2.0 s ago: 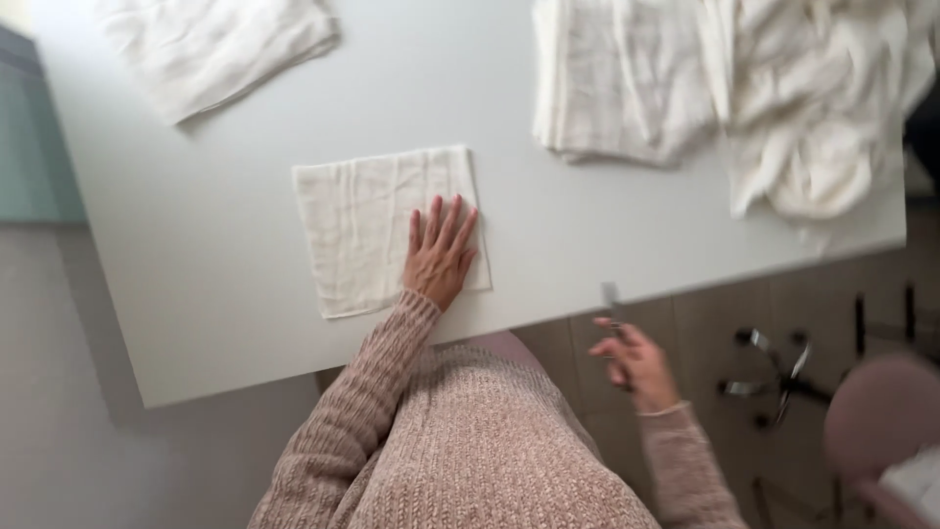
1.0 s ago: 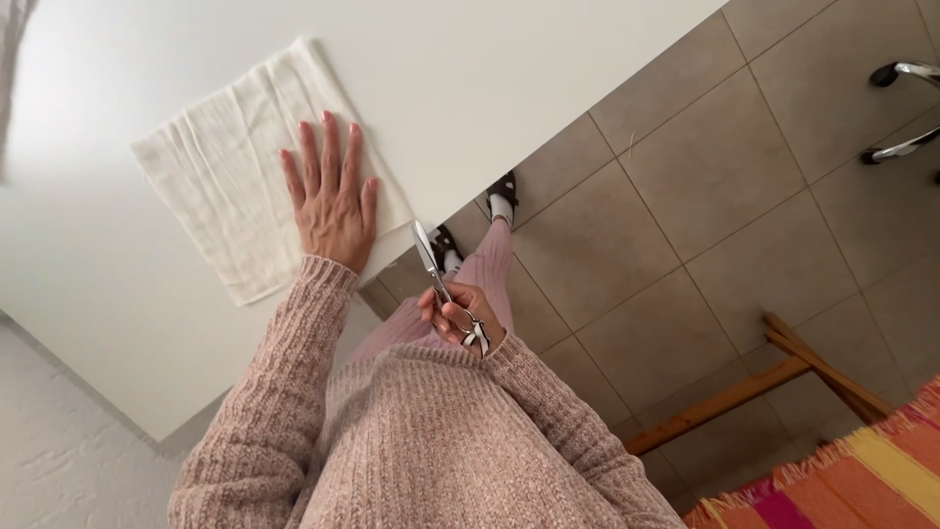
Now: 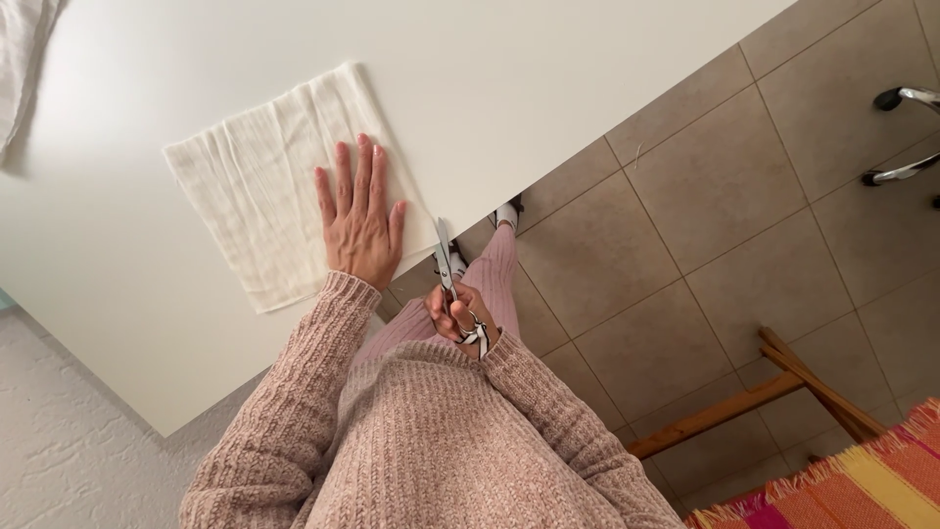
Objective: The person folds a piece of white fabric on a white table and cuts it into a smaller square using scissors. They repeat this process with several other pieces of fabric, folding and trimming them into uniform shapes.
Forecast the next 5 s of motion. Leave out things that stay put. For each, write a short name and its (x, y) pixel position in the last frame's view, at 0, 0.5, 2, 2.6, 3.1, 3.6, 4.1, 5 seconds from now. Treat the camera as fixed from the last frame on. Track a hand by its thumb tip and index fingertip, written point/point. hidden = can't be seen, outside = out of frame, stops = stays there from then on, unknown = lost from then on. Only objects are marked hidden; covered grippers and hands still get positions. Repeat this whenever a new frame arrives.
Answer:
metal scissors: (446, 273) (439, 279) (435, 272) (431, 267) (430, 272) (431, 261) (434, 260) (434, 243)
white fabric square: (298, 188) (297, 193) (310, 219) (315, 237) (315, 238) (315, 237) (323, 236) (319, 244)
left hand: (404, 198)/(380, 144) (403, 204)/(379, 151) (400, 242)/(393, 191) (403, 262)/(402, 213) (400, 266)/(403, 217) (401, 274)/(407, 225) (398, 223)/(407, 183) (401, 244)/(411, 203)
right hand: (456, 303)/(436, 307) (462, 307)/(427, 314) (444, 302)/(433, 310) (451, 292)/(424, 300) (445, 299)/(426, 306) (443, 286)/(430, 294) (447, 287)/(427, 296) (449, 270)/(425, 277)

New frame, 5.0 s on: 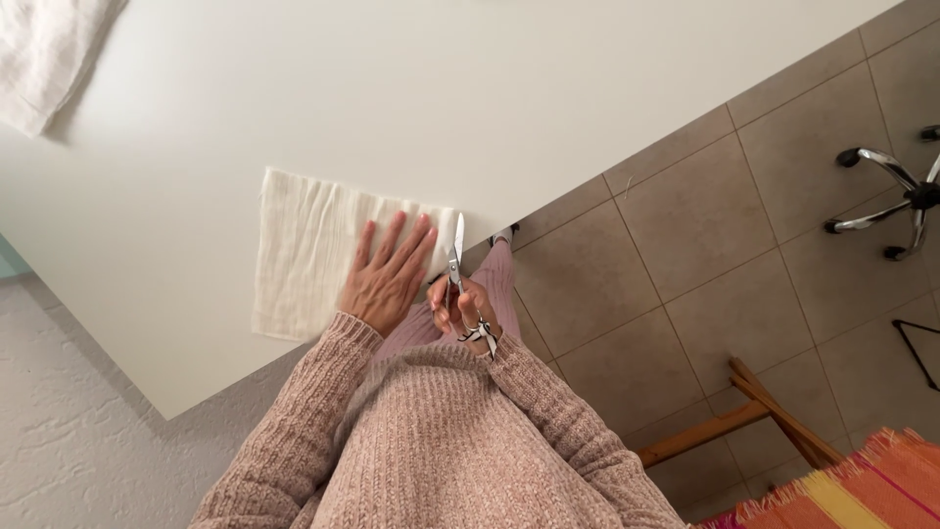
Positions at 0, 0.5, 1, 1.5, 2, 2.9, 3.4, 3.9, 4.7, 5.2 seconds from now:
metal scissors: (455, 267) (464, 266) (517, 235) (512, 136) (448, 143) stops
white fabric square: (350, 260) (351, 262) (354, 253) (323, 211) (309, 197) (85, 52) outside outside stops
white fabric square: hidden hidden hidden outside outside outside outside outside outside (258, 216)
left hand: (423, 266)/(437, 228) (425, 274)/(441, 238) (416, 245)/(423, 205) (286, 174)/(228, 145) (173, 196)/(155, 190) outside outside outside outside (101, 247)/(93, 240)
right hand: (464, 294)/(437, 299) (460, 294)/(452, 299) (479, 267)/(485, 255) (525, 181)/(499, 136) (222, 200)/(150, 143) outside outside outside (228, 104)/(225, 97) (250, 263)/(255, 257)

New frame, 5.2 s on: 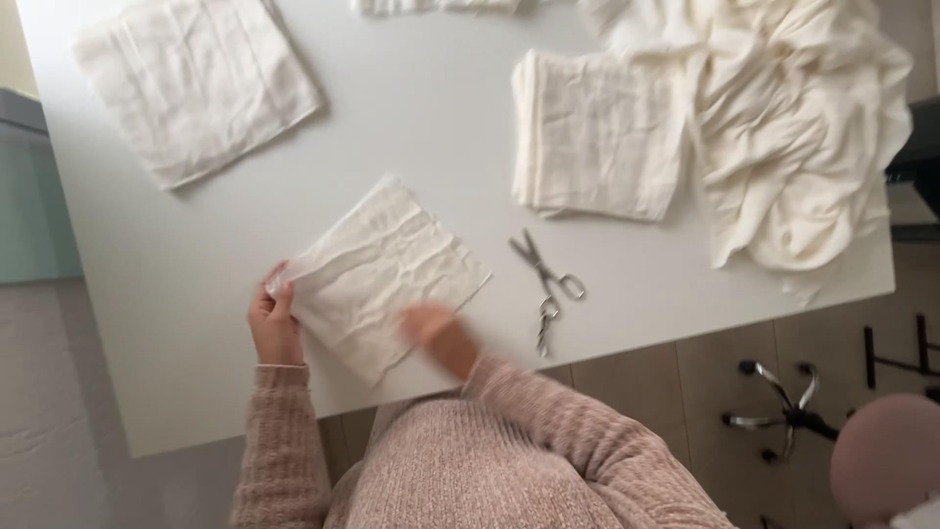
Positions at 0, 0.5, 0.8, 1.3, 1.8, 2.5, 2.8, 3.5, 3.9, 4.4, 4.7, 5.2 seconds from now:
white fabric square: (382, 279) (382, 264) (362, 268) (377, 261) (376, 235) (388, 247) (387, 243) (388, 240) (387, 242) (384, 245) (364, 245) (344, 230)
left hand: (293, 284)/(284, 275) (374, 288)/(367, 251) (430, 243)/(431, 240) (421, 236)/(425, 215) (346, 177)/(357, 161) (376, 160)/(369, 159) (376, 156)/(365, 154) (377, 162)/(361, 154) (368, 158)/(357, 160) (369, 156)/(356, 156) (357, 171)/(349, 156) (290, 253)/(266, 233)
right hand: (407, 323)/(409, 319) (457, 261)/(471, 254) (442, 258)/(450, 251) (420, 257)/(431, 246) (424, 252)/(431, 243) (455, 234)/(459, 241) (452, 231)/(462, 237) (452, 236)/(459, 240) (456, 235)/(458, 246) (454, 214)/(471, 202) (375, 178)/(356, 161) (368, 177)/(352, 151)

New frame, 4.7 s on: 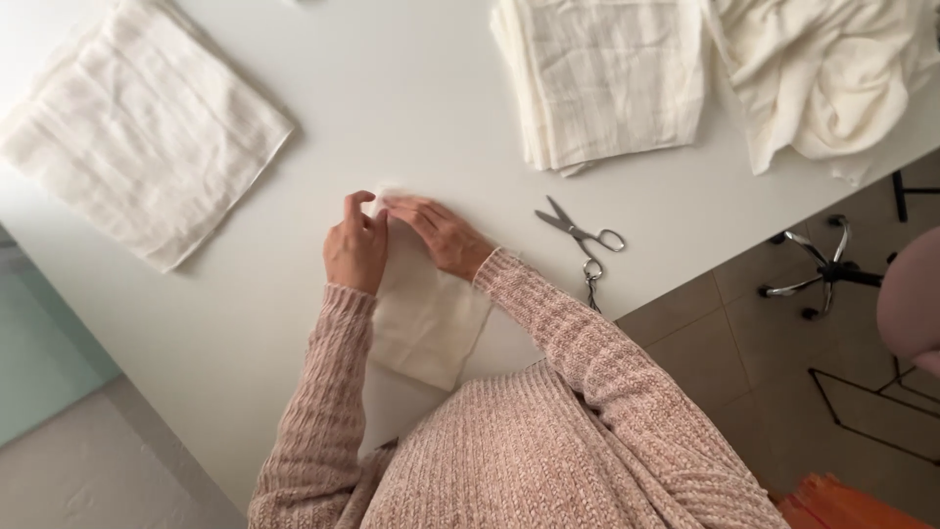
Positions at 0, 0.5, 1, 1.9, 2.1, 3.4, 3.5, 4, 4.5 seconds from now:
white fabric square: (419, 294) (391, 284) (370, 297) (370, 297) (370, 297) (370, 297) (370, 297) (384, 285) (382, 302)
left hand: (384, 215)/(371, 202) (338, 316)/(309, 304) (445, 268)/(412, 235) (357, 301)/(315, 278) (438, 290)/(407, 258) (407, 333)/(384, 302) (408, 332)/(382, 301) (374, 325)/(360, 290) (433, 308)/(440, 279)
right hand: (409, 222)/(385, 210) (401, 222)/(377, 200) (393, 235)/(380, 202) (391, 241)/(374, 206) (387, 239)/(373, 205) (395, 235)/(372, 208) (402, 230)/(380, 204) (440, 305)/(425, 279) (562, 253)/(577, 230)

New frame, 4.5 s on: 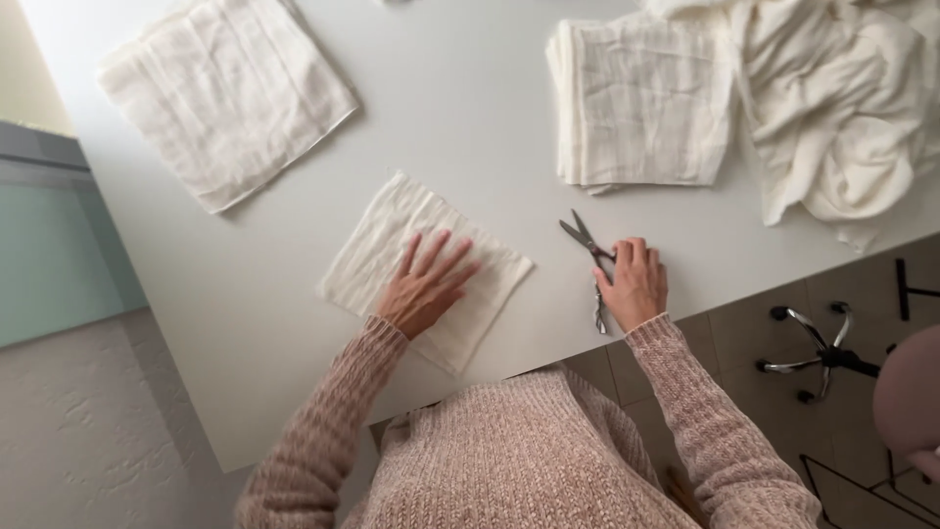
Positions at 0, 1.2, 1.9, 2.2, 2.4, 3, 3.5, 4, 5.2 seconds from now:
metal scissors: (596, 251) (545, 377) (557, 373) (557, 370) (556, 364) (546, 355) stops
white fabric square: (425, 270) (519, 266) (525, 262) (526, 262) (526, 262) (520, 265) (521, 276) (514, 288) (515, 314)
left hand: (468, 291)/(481, 262) (556, 307)/(567, 276) (556, 303)/(564, 271) (557, 304)/(565, 272) (556, 304)/(564, 271) (553, 306)/(554, 264) (549, 319)/(556, 282) (539, 332)/(552, 297) (537, 364)/(553, 329)
right hand: (596, 269)/(615, 249) (535, 406)/(527, 389) (555, 397)/(536, 387) (554, 390)/(533, 380) (554, 385)/(531, 375) (546, 373)/(523, 375) (553, 377)/(521, 375) (537, 381)/(522, 387) (538, 377)/(523, 383)

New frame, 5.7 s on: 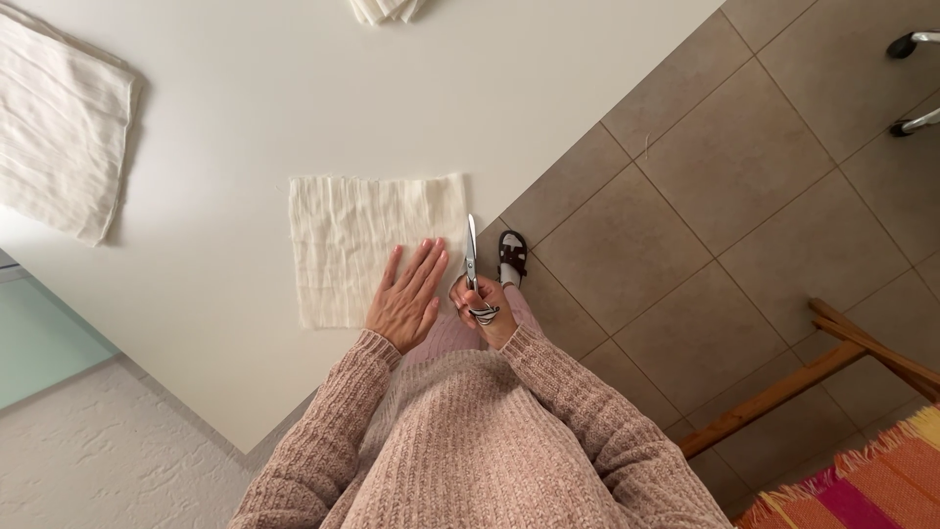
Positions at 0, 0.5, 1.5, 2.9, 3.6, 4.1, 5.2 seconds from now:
metal scissors: (472, 270) (475, 259) (513, 220) hidden (414, 94) stops
white fabric square: (378, 251) (378, 255) (368, 247) (60, 228) outside outside outside
left hand: (436, 297)/(448, 252) (433, 302)/(446, 257) (416, 265)/(421, 223) (55, 240)/(34, 236) outside outside outside
right hand: (468, 288)/(465, 300) (471, 274)/(468, 288) (489, 242)/(499, 247) (151, 120)/(145, 104) outside outside outside

